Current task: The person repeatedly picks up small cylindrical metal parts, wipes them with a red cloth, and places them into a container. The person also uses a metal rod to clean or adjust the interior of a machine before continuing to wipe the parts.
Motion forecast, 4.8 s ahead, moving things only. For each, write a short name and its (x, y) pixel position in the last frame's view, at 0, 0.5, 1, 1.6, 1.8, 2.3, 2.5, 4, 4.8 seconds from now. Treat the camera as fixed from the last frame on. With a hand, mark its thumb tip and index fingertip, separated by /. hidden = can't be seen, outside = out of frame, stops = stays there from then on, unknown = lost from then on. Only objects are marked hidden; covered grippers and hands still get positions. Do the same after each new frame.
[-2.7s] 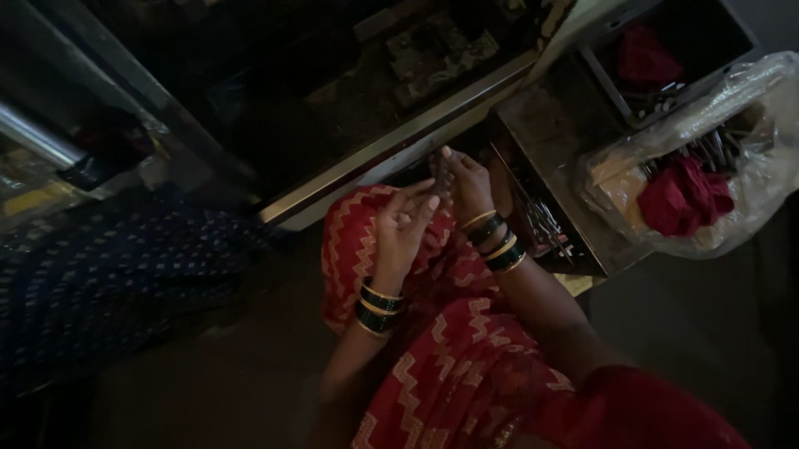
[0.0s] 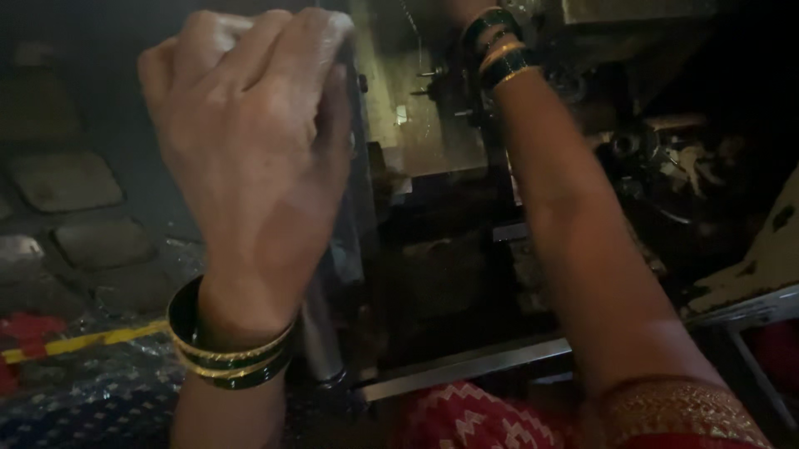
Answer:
sliding machine door with steel handle: (100, 293) (89, 300) (91, 304) (64, 291) (73, 291) (75, 293) (70, 292) (78, 291) (86, 287)
small metal tube: hidden hidden (437, 188) (443, 172) (442, 167) stops
left hand: (317, 72)/(339, 39) (306, 74)/(318, 46) (298, 127)/(270, 89) (313, 211)/(218, 163) (316, 217)/(229, 172) (322, 217)/(257, 179) (324, 213)/(253, 173) (323, 215)/(258, 178) (320, 212)/(271, 178)

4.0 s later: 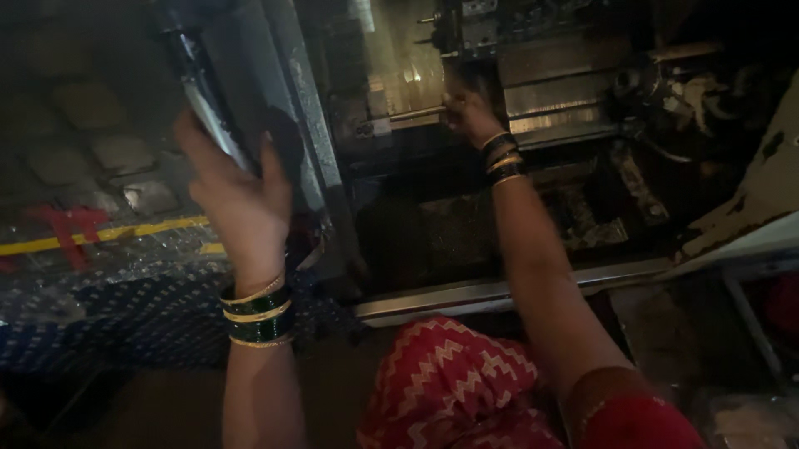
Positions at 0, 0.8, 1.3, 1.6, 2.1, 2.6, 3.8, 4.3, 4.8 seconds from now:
right hand: (437, 91)/(435, 101) (446, 96)/(448, 93) (435, 101)/(460, 97) (440, 102)/(464, 98) (448, 106)/(473, 102) (446, 106)/(469, 104) (419, 151)/(449, 105) stops

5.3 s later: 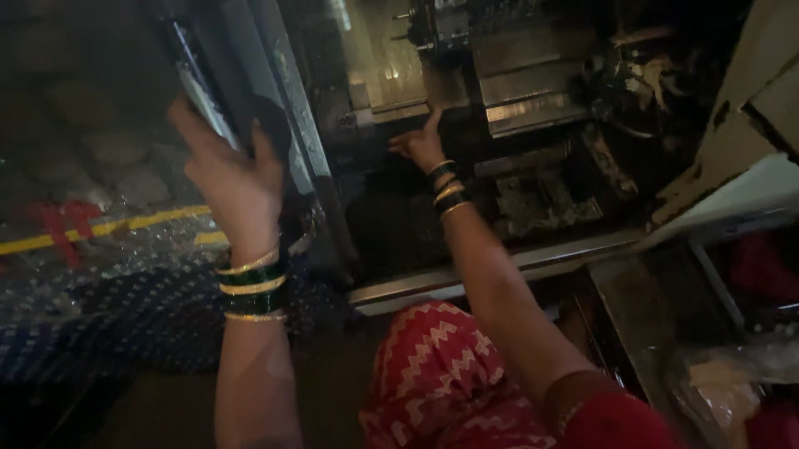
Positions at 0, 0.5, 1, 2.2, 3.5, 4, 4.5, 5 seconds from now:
sliding machine door with steel handle: (97, 203) (91, 222) (118, 233) (590, 172) (617, 183) (624, 181) (618, 194) (676, 254)
red wiping cloth: (777, 429) (777, 429) (777, 429) (777, 429) (777, 429) (777, 429) (777, 429) outside
left hand: (254, 126)/(192, 92) (253, 123)/(184, 88) (288, 171)/(274, 160) (713, 94)/(670, 62) (765, 99)/(733, 67) (763, 100)/(729, 66) (766, 115)/(730, 76) (658, 340)/(665, 312)
right hand: (401, 136)/(437, 92) (439, 138)/(435, 111) (758, 157)/(775, 129) outside outside outside outside outside

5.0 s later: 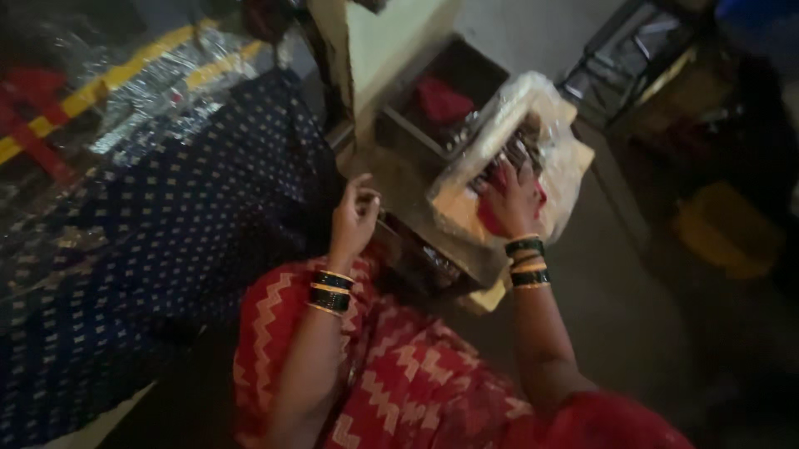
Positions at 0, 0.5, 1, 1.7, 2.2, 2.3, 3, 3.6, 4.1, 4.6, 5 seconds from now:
red wiping cloth: (499, 210) (509, 199) (369, 214) (512, 198) (506, 194) (506, 195) (502, 202) stops
small metal tube: hidden hidden hidden hidden hidden hidden hidden hidden (396, 186) (385, 210) (374, 230)
left hand: (376, 197)/(369, 172) (395, 239)/(396, 231) (357, 227)/(379, 211) (421, 257)/(439, 259) (414, 254)/(426, 254) (412, 256)/(424, 256) (403, 258)/(412, 253) (397, 263)/(404, 253) (402, 265)/(408, 255) (376, 238)/(379, 229) (375, 237)/(373, 226)
right hand: (485, 187)/(503, 157) (516, 189)/(522, 181) (357, 246)/(358, 216) (514, 185)/(535, 182) (490, 195)/(502, 190) (490, 194)/(502, 190) (417, 200)/(417, 187) (390, 193)/(388, 185) (389, 196)/(395, 184) (391, 219)/(397, 211) (382, 246)/(380, 231)

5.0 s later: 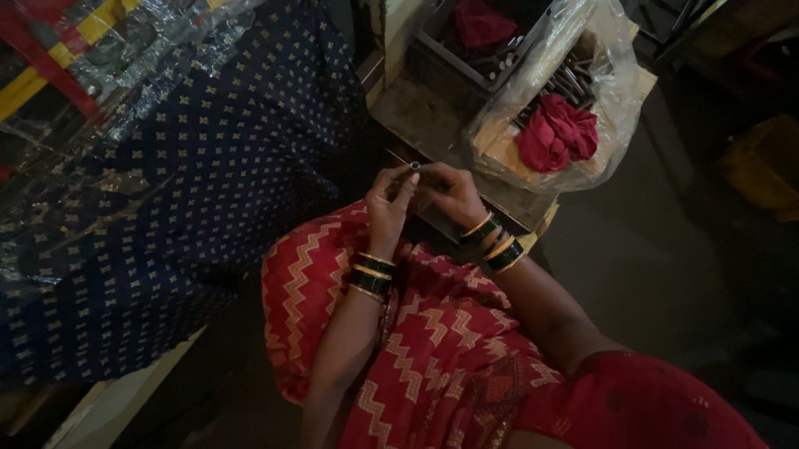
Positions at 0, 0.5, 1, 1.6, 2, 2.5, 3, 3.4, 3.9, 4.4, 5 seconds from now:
small metal tube: (415, 168) (467, 94) (460, 99) (443, 107) (424, 151) (396, 197) (398, 210) (399, 221) (382, 223) (380, 222) (398, 222)
left hand: (416, 176)/(414, 164) (401, 175)/(407, 167) (406, 179)/(413, 172) (405, 177)/(410, 172) (423, 179)/(411, 151) (404, 202)/(391, 184) (406, 210)/(389, 205) (404, 224)/(387, 217) (391, 230)/(376, 214) (384, 231)/(380, 208) (410, 233)/(388, 215)
right hand: (422, 186)/(420, 170) (460, 94)/(460, 87) (469, 93)/(468, 85) (455, 105)/(455, 99) (424, 156)/(422, 139) (400, 205)/(391, 185) (389, 226)/(378, 209) (386, 229)/(376, 207) (384, 241)/(386, 214) (388, 242)/(378, 213) (394, 233)/(394, 216)

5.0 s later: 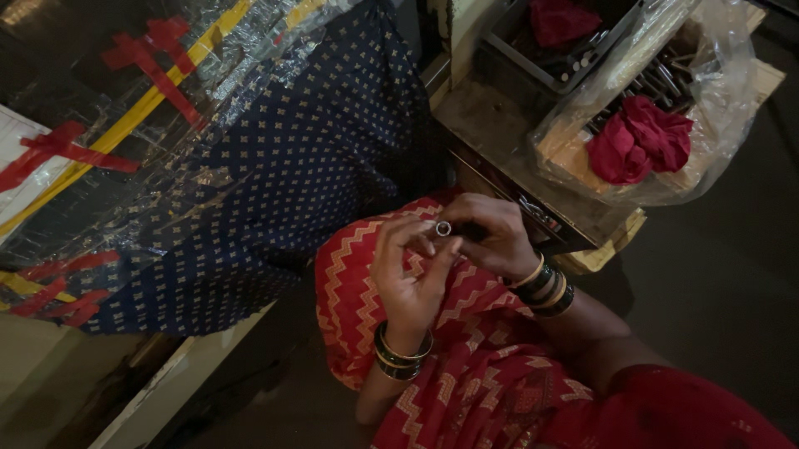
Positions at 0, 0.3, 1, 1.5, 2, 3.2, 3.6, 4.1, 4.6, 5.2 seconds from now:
small metal tube: (443, 229) (435, 232) (430, 226) (443, 217) (444, 214) (451, 236) (454, 230) (446, 233) (451, 218) (494, 138)
left hand: (454, 241)/(433, 223) (448, 237)/(434, 222) (432, 234)/(428, 211) (415, 219)/(427, 207) (422, 223)/(423, 207) (457, 238)/(437, 232) (464, 237)/(441, 215) (452, 238)/(434, 228) (459, 233)/(432, 215) (440, 201)/(448, 198)
right hand: (439, 240)/(441, 222) (434, 239)/(442, 222) (434, 241)/(434, 215) (448, 228)/(453, 208) (450, 225)/(454, 204) (440, 239)/(437, 221) (455, 233)/(443, 217) (441, 244)/(436, 221) (447, 234)/(435, 215) (488, 151)/(495, 136)

